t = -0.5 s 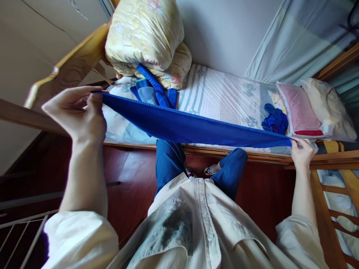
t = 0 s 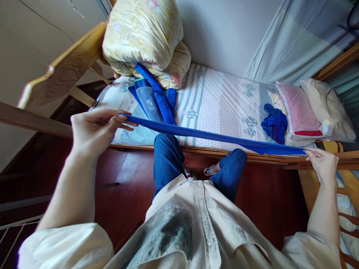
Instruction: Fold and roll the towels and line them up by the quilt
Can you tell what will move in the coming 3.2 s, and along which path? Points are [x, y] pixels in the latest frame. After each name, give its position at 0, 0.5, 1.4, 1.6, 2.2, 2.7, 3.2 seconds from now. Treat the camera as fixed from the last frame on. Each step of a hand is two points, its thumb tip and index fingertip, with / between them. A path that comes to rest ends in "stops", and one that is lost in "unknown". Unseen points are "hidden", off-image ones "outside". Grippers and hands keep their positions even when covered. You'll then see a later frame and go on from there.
long blue towel: [213, 137] [228, 143] [223, 120] [219, 126] [220, 127] [219, 130] [213, 131]
left hand: [131, 114]/[128, 114] [174, 104]/[170, 107] [181, 114]/[182, 115] [181, 129]/[182, 130] [179, 134]/[182, 134] [192, 131]/[193, 131] [204, 135]/[202, 131]

